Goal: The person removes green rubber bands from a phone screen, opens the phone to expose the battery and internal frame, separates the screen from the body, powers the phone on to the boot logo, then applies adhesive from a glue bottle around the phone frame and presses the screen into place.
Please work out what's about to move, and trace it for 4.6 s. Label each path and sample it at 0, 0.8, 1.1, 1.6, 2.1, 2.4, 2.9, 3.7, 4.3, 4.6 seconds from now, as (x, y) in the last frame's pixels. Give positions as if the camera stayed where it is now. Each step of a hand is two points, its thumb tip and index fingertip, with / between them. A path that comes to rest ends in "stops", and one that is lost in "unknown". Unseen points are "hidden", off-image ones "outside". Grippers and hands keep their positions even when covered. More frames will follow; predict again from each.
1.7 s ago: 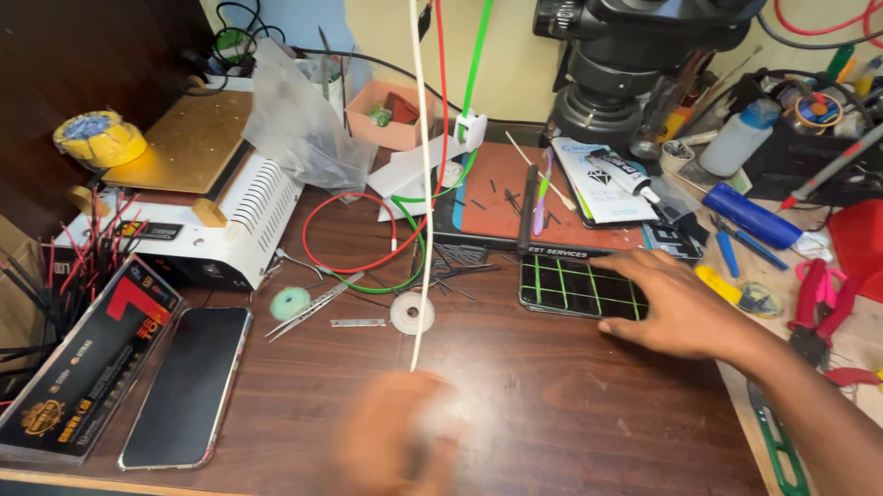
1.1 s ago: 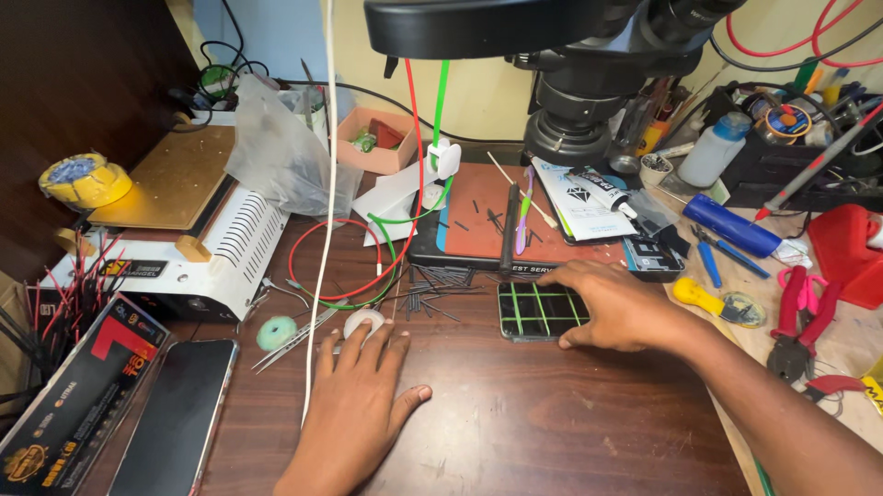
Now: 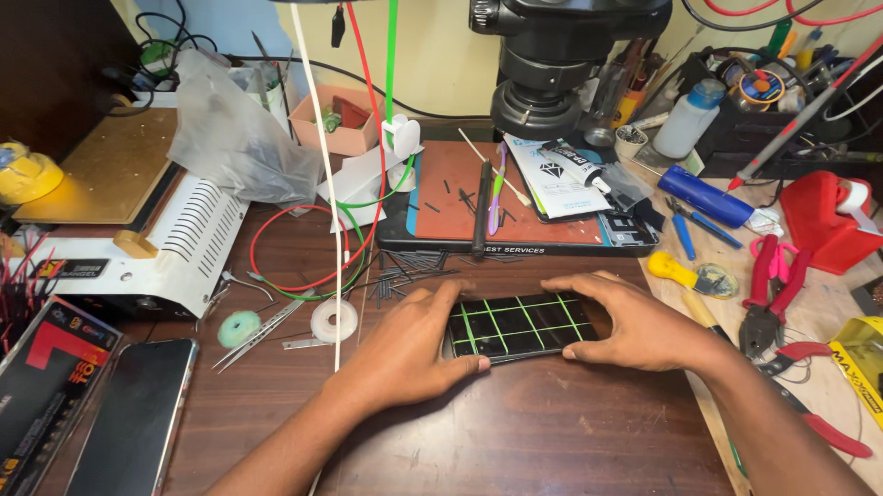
smartphone body with black screen and exposed battery: (524, 327) (524, 330) (525, 328) (534, 319) (523, 313) (517, 316) (519, 312) (523, 318) (526, 413) (497, 394)
green rubber band: (468, 328) (468, 333) (470, 329) (471, 326) hidden hidden hidden hidden (527, 331) (497, 328)
green rubber band: hidden hidden hidden hidden hidden hidden hidden hidden outside (506, 472)
green rubber band: hidden hidden hidden hidden hidden hidden hidden hidden (530, 447) (503, 433)
green rubber band: hidden hidden hidden hidden hidden hidden hidden hidden (525, 390) (503, 383)
left hand: (487, 368)/(463, 290) (479, 377)/(465, 296) (481, 375)/(471, 306) (460, 338)/(472, 301) (450, 329)/(472, 298) (445, 330)/(477, 293) (449, 329)/(485, 289) (478, 346)/(491, 300) (529, 425)/(523, 363) (482, 388)/(492, 363)
right hand: (569, 358)/(542, 280) (569, 358)/(545, 285) (571, 352)/(547, 283) (573, 335)/(549, 293) (568, 334)/(556, 298) (560, 332)/(540, 294) (565, 320)/(545, 292) (577, 320)/(549, 288) (588, 365)/(596, 296) (535, 430)/(536, 382)

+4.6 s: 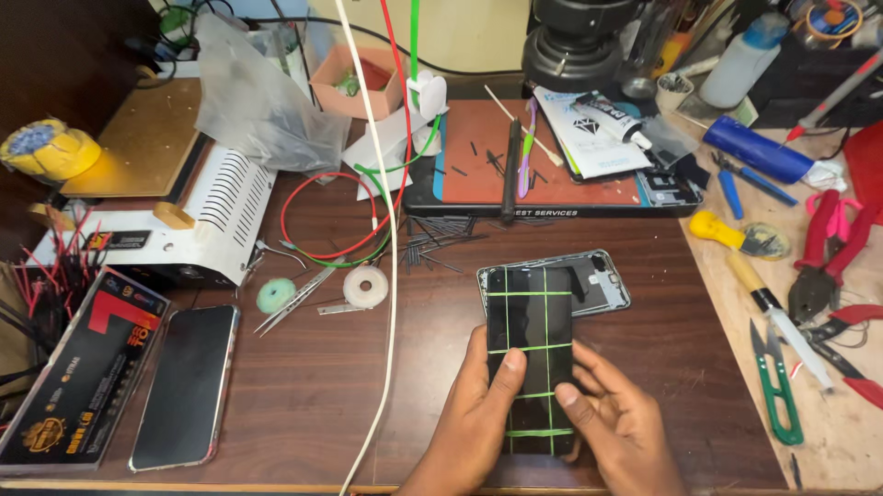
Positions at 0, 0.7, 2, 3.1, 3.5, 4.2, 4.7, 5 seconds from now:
smartphone body with black screen and exposed battery: (530, 358) (530, 358) (543, 379) (553, 390) (556, 389) (524, 407) (544, 411) (517, 389)
green rubber band: (530, 293) (527, 303) (545, 334) (557, 365) (561, 358) (505, 326) (491, 341) (472, 329)
green rubber band: (538, 433) (530, 429) (544, 451) (548, 450) (552, 456) outside (598, 495) (556, 453)
green rubber band: (535, 395) (530, 397) (545, 424) (552, 431) (556, 433) (531, 453) (572, 455) (540, 422)
green rubber band: (535, 347) (530, 355) (546, 385) (553, 404) (555, 403) (519, 391) (536, 400) (516, 378)
green rubber band: (506, 331) (505, 343) (516, 364) (522, 381) (532, 380) hidden hidden hidden
green rubber band: (546, 338) (547, 341) (564, 362) (576, 381) (582, 378) hidden hidden hidden
left hand: (515, 353)/(524, 328) (479, 355)/(519, 332) (517, 387)/(533, 373) (522, 400)/(533, 376) (533, 409)/(536, 372) (470, 350)/(546, 337) (499, 355)/(520, 367) (502, 339)/(511, 354)
right hand: (568, 393)/(568, 347) (574, 388)/(572, 344) (589, 414)/(587, 376) (590, 425)/(591, 390) (593, 422)/(597, 386) (566, 425)/(551, 387) (570, 445)/(551, 393) (607, 408)/(544, 402)

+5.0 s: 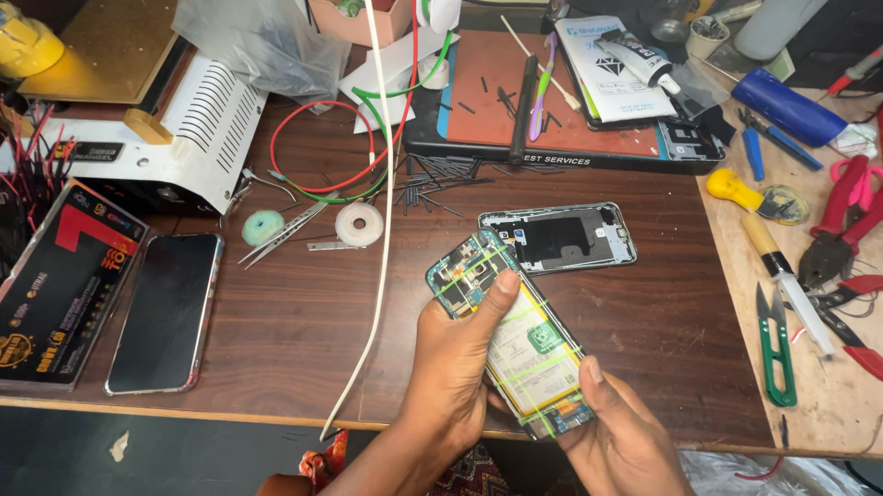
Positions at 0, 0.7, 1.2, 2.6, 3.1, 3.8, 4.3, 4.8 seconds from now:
smartphone body with black screen and exposed battery: (513, 335) (513, 324) (532, 354) (512, 368) (496, 311) (488, 311) (486, 305) (472, 288)
green rubber band: (472, 270) (494, 255) (529, 286) (582, 289) (603, 281) stops
green rubber band: (549, 400) (534, 412) (536, 442) (506, 452) (508, 383) (501, 376) (504, 395) (617, 280)
green rubber band: (535, 368) (529, 372) (535, 402) (510, 413) (503, 343) (495, 338) (495, 334) (481, 318)
green rubber band: (513, 324) (514, 319) (532, 351) (511, 356) (493, 293) (485, 290) (483, 286) (468, 269)
green rubber band: hidden (537, 310) (562, 358) hidden (518, 299) (511, 296) (515, 287) (519, 277)
green rubber band: hidden (501, 332) (517, 360) hidden (481, 314) (477, 315) (482, 314) (487, 314)
left hand: (504, 279)/(511, 297) (432, 288)/(532, 268) (471, 307)/(563, 315) (452, 288)/(556, 321) (427, 245)/(533, 264) (422, 249)/(519, 267) (414, 244)/(517, 261) (394, 230)/(501, 237)
right hand: (605, 359)/(538, 351) (590, 359)/(532, 341) (578, 299)/(572, 271) (592, 305)/(602, 293) (580, 370)/(564, 342) (527, 383)/(525, 361) (550, 412)/(547, 392) (617, 286)/(625, 274)

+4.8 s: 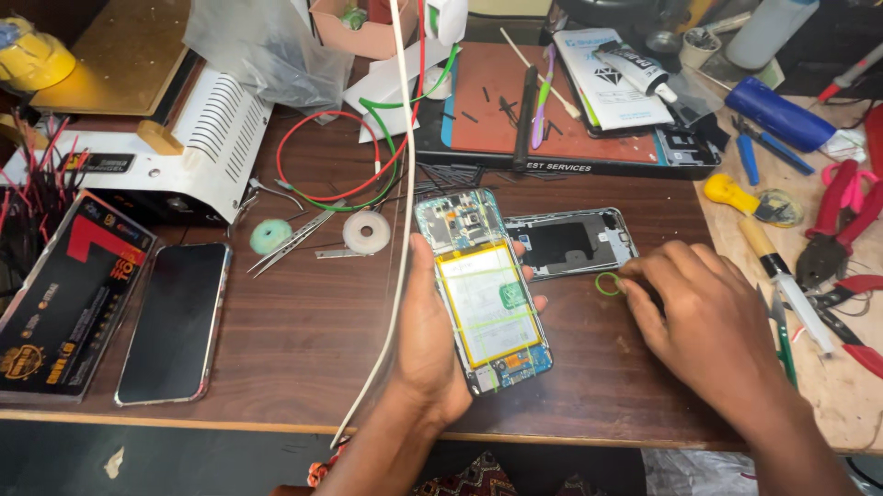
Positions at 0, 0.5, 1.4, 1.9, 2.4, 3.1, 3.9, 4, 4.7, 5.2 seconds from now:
smartphone body with black screen and exposed battery: (484, 292) (511, 305) (513, 302) (524, 317) (520, 301) (494, 283) (508, 297) (507, 298) (502, 302) (563, 366)
green rubber band: (494, 321) (516, 343) hidden hidden (648, 358) stops
green rubber band: (480, 273) (510, 288) (510, 287) (523, 327) (566, 412) (576, 442) (657, 275) stops
green rubber band: (529, 281) (533, 271) (539, 291) (549, 277) (545, 290) (518, 271) (529, 333) (529, 332) (584, 324) (605, 268)
green rubber band: (499, 318) (504, 317) (503, 313) (514, 338) (507, 308) (481, 293) (504, 322) (502, 321) (533, 352) (554, 373)
left hand: (408, 236)/(511, 241) (448, 248)/(540, 258) (447, 247)/(545, 254) (458, 264)/(551, 272) (428, 247)/(536, 237) (402, 240)/(502, 220) (423, 295)/(516, 246) (425, 300)/(515, 249) (408, 257)/(516, 241) (494, 286)/(592, 305)
right hand: (624, 288)/(632, 276) (535, 358)/(537, 338) (595, 295)/(596, 271) (557, 354)/(571, 337) (570, 432)/(595, 425) (594, 433)/(597, 432) (581, 350)/(590, 338) (580, 347)/(588, 339) (606, 349)/(619, 345) (610, 268)/(609, 273)

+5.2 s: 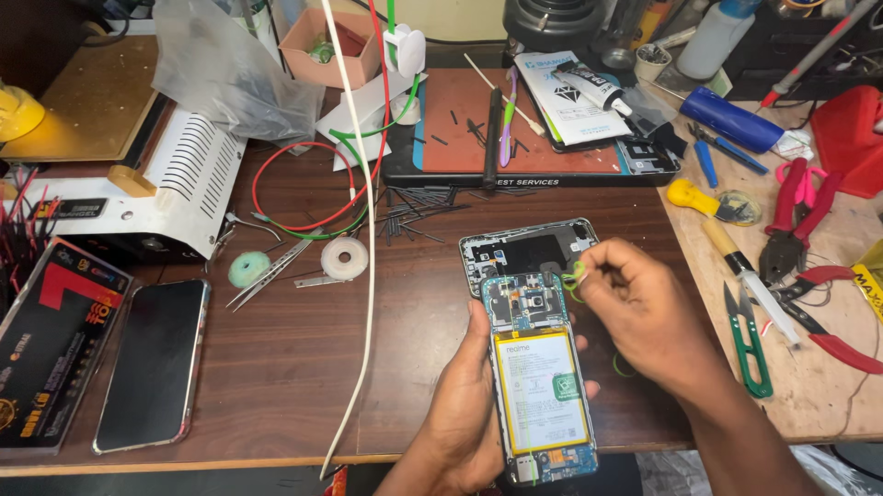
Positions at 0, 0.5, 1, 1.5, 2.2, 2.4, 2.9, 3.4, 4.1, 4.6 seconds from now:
smartphone body with black screen and exposed battery: (539, 378) (530, 357) (511, 315) (486, 309) (530, 359) (515, 355) (508, 348) (459, 322) (448, 343) (449, 350)
green rubber band: (528, 386) (524, 371) (502, 331) (537, 415) (482, 222) (606, 234) (657, 267) (665, 270) stops
left hand: (468, 304)/(564, 316) (459, 304)/(549, 296) (463, 326)/(532, 296) (397, 275)/(484, 239) (444, 310)/(537, 285) (418, 308)/(512, 281) (419, 293)/(512, 275) (369, 275)/(458, 251) (370, 291)/(458, 280) (380, 295)/(466, 287)
right hand: (579, 278)/(579, 283) (563, 299)/(559, 286) (510, 336)/(520, 329) (553, 439)/(558, 440) (493, 222)/(502, 218) (614, 236)/(624, 231) (651, 288)/(661, 283) (594, 379)/(589, 351) (633, 311)/(636, 294) (567, 292)/(571, 284)

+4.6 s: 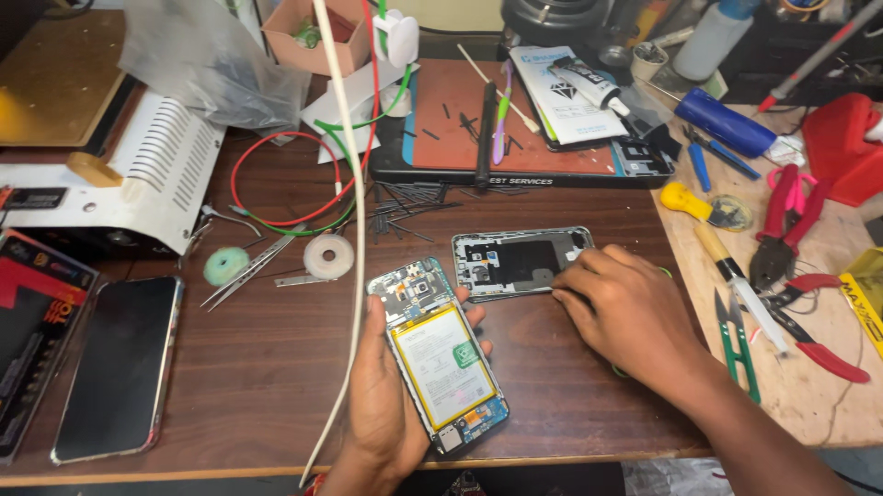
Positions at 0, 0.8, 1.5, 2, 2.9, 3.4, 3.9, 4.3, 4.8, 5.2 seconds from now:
smartphone body with black screen and exposed battery: (437, 358) (465, 365) (476, 346) (478, 346) (502, 385) (500, 381) (510, 377) (488, 372) (489, 369) (494, 361)
phone inner frame with black film: (524, 262) (529, 262) (545, 242) (591, 187) (621, 339) (613, 340) (590, 324) (666, 327) (684, 341) (675, 332)
left hand: (365, 300)/(457, 292) (413, 299)/(492, 303) (408, 274)/(489, 282) (410, 271)/(493, 287) (436, 306)/(535, 296) (438, 314)/(532, 305) (452, 309)/(550, 310) (387, 295)/(505, 277) (396, 303)/(500, 275) (400, 295)/(507, 271)
right hand: (560, 298)/(565, 290) (551, 312)/(550, 289) (557, 263)/(548, 266) (623, 206)/(602, 220) (674, 337)/(652, 363) (664, 348)/(645, 345) (607, 398)/(589, 322) (773, 376)/(601, 337) (792, 364)/(617, 354) (789, 375)/(612, 390)

